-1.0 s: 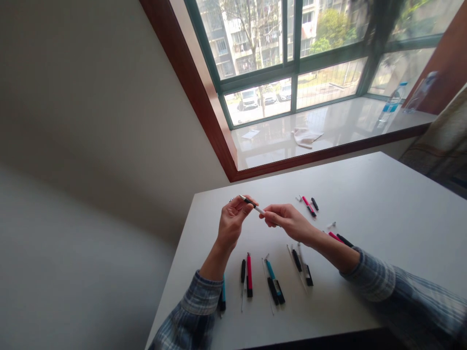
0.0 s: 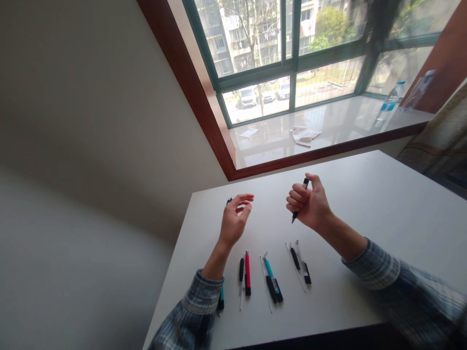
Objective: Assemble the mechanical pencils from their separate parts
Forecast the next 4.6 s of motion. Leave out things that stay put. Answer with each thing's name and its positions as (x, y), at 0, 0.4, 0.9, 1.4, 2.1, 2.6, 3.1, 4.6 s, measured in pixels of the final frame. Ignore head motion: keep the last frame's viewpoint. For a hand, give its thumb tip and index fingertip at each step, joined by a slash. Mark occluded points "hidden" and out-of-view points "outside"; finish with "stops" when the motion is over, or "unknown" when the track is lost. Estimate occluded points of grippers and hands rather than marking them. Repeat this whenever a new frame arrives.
white mechanical pencil with black grip: (301, 198) (291, 200) (278, 202) (245, 198) (236, 205) stops
red pencil barrel: (308, 202) (308, 202) (308, 202) (308, 202) (308, 202) (308, 202) (306, 205) (262, 212)
left hand: (251, 204)/(255, 198) (270, 215)/(270, 216) (275, 218)/(276, 211) (251, 206)/(251, 203) (237, 210)/(239, 208) (239, 215)/(240, 213) (253, 214)/(254, 212) (268, 213)/(270, 212)
right hand: (304, 173)/(310, 194) (287, 181)/(292, 196) (278, 189)/(264, 197) (268, 207)/(264, 192) (272, 211)/(267, 214) (301, 191)/(301, 193) (299, 199)/(297, 197) (301, 192)/(296, 191)

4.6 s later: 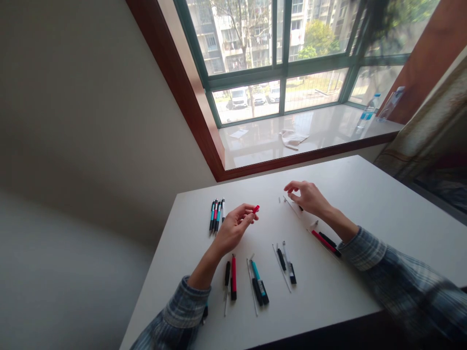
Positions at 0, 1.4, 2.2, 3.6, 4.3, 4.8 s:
red pencil barrel: (250, 213) (242, 209) (275, 193) (229, 211) (233, 212) (238, 214)
thin white lead tube: (293, 209) (293, 204) hidden (274, 201) (265, 205) (268, 208)
tiny metal spring: (279, 199) (279, 199) (281, 199) (246, 207) (250, 209) (255, 212)
left hand: (256, 214)/(259, 214) (248, 212)/(251, 215) (278, 200)/(279, 194) (247, 209)/(245, 211) (251, 211)/(250, 211) (256, 214)/(254, 214)
right hand: (290, 193)/(285, 192) (290, 199)/(286, 195) (306, 176)/(297, 174) (275, 202)/(268, 197) (271, 208)/(264, 205) (268, 212)/(261, 210)

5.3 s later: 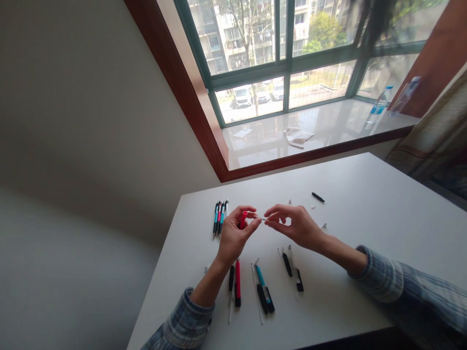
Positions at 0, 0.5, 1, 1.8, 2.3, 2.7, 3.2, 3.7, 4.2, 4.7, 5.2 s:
red pencil barrel: (243, 220) (243, 218) (247, 217) (247, 218) (257, 209) (266, 215) (277, 221) (273, 218) (279, 223) (276, 222) (247, 220)
black pencil grip section: (318, 197) (318, 197) (318, 197) (319, 194) (312, 195) (305, 196) (302, 203) (297, 215) (297, 216) (296, 215) (268, 208)
thin white lead tube: (271, 221) (287, 206) (294, 214) (298, 216) stops
small metal cone tip: (290, 201) (290, 201) (290, 201) (290, 201) (290, 201) (288, 196) (281, 208) (284, 204) (288, 203) (290, 200) (285, 205)
left hand: (262, 219)/(257, 212) (259, 218)/(256, 213) (261, 217)/(260, 215) (263, 218)/(262, 215) (276, 206)/(266, 217) (285, 216)/(278, 220) (294, 222)/(285, 226) (285, 216)/(280, 214) (285, 220)/(286, 216) (288, 219)/(288, 217) (266, 214)/(264, 208)
right hand: (267, 225)/(264, 219) (283, 204)/(282, 205) (293, 212)/(289, 216) (317, 194)/(312, 190) (301, 194)/(300, 194) (289, 196)/(290, 200) (288, 202)/(285, 209) (290, 199)/(290, 207) (290, 202)/(292, 209) (293, 197)/(292, 200) (285, 203)/(282, 199)

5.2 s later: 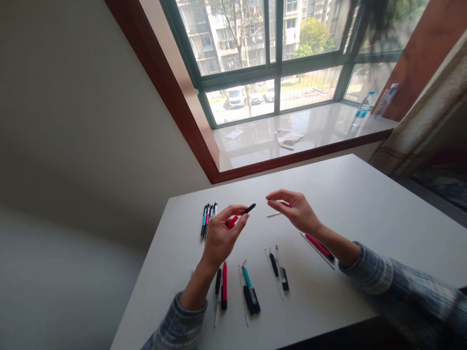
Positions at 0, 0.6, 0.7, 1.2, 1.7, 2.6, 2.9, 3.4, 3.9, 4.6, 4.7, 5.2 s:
red pencil barrel: (232, 222) (237, 225) (237, 225) (239, 227) (241, 227) (244, 229) (245, 230) (247, 228) (246, 231) (243, 228) (243, 228) (244, 232)
black pencil grip section: (248, 209) (253, 215) (253, 216) (254, 216) (256, 218) (258, 220) (256, 222) (267, 208) (306, 186) (305, 196) (305, 195) (275, 211)
small metal cone tip: (270, 206) (263, 212) (263, 213) (264, 213) (266, 216) hidden hidden hidden hidden hidden hidden hidden
small white pencil insert: (301, 209) (301, 209) (301, 209) (301, 209) (301, 209) (301, 209) (301, 209) (301, 209) (301, 209) (296, 204) (294, 201) (260, 216)
left hand: (251, 215)/(249, 209) (252, 221)/(254, 215) (252, 220)/(254, 215) (254, 222)/(256, 216) (255, 222)/(256, 217) (256, 225)/(258, 220) (257, 226)/(260, 220) (261, 226)/(259, 215) (259, 226)/(261, 227) (257, 225)/(258, 221) (258, 225)/(258, 221) (263, 230)/(258, 220)
right hand: (269, 204)/(267, 200) (264, 215)/(262, 213) (264, 216)/(262, 213) (264, 216)/(260, 211) (264, 217)/(265, 221) (263, 218)/(266, 224) (263, 222)/(260, 220) (271, 211)/(265, 209) (297, 192)/(299, 192) (295, 207)/(298, 206) (292, 204)/(294, 203) (262, 217)/(266, 220)

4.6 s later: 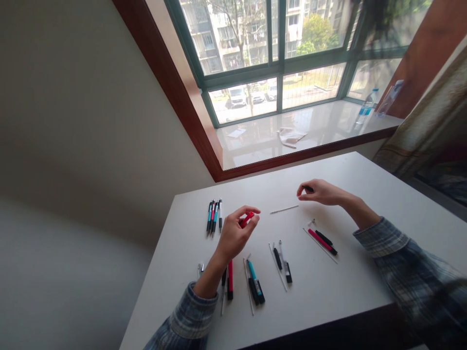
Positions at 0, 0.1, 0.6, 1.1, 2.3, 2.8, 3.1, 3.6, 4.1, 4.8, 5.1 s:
red pencil barrel: (247, 219) (247, 219) (248, 223) (251, 224) (258, 218) (245, 214) (245, 211) (248, 213) (249, 210) (250, 214) (246, 212)
black pencil grip section: (309, 190) (308, 187) (279, 202) (277, 208) (286, 204) hidden hidden hidden (285, 175) (265, 185) (267, 189)
thin white lead tube: (284, 209) (284, 209) (284, 209) (284, 209) (284, 209) (284, 209) (284, 209) (282, 205) (258, 172) (228, 184) (230, 191)
small white pencil insert: (299, 197) (297, 194) (264, 207) (262, 214) hidden hidden hidden hidden hidden hidden hidden
left hand: (261, 216)/(262, 212) (261, 216)/(262, 213) (267, 220)/(262, 211) (266, 219)/(264, 214) (268, 217)/(272, 222) (250, 208)/(255, 216) (249, 206)/(252, 213) (252, 209)/(256, 215) (256, 208)/(262, 212) stops
right hand: (298, 199)/(301, 199) (295, 196)/(298, 197) (266, 207)/(270, 211) (264, 214)/(268, 218) (264, 215)/(259, 210) (283, 184)/(276, 200) (282, 195)/(280, 203) (284, 206)/(283, 209) (268, 179)/(267, 183) (247, 189)/(248, 192) (250, 194)/(248, 194)

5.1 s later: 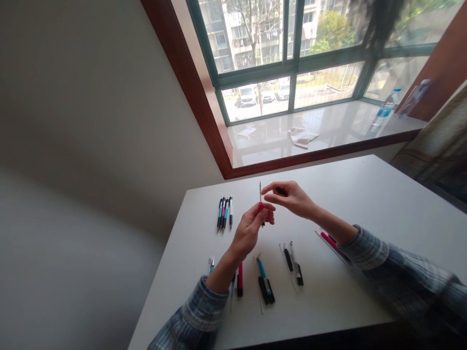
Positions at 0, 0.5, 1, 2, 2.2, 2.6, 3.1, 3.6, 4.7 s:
red pencil barrel: (261, 213) (259, 210) (266, 216) stops
black pencil grip section: (282, 192) (284, 189) (290, 187) (288, 194) (288, 194) (280, 204) (279, 207) stops
thin white lead tube: (260, 196) (256, 199) (275, 206) (278, 210) (278, 210) hidden hidden hidden hidden
left hand: (269, 208)/(275, 211) (261, 205)/(268, 213) (269, 211)/(274, 218) (270, 214)/(272, 224) (270, 214)/(272, 225) (274, 216)/(279, 220) (275, 215)/(279, 220) (277, 216)/(281, 217) (274, 215)/(278, 215)
right hand: (266, 196)/(263, 195) (281, 185)/(274, 181) (292, 185)/(284, 187) (289, 196)/(287, 192) (290, 197)/(286, 192) (283, 207)/(277, 203) (281, 209)/(277, 204) (279, 209)/(280, 208) (280, 206)/(281, 206)

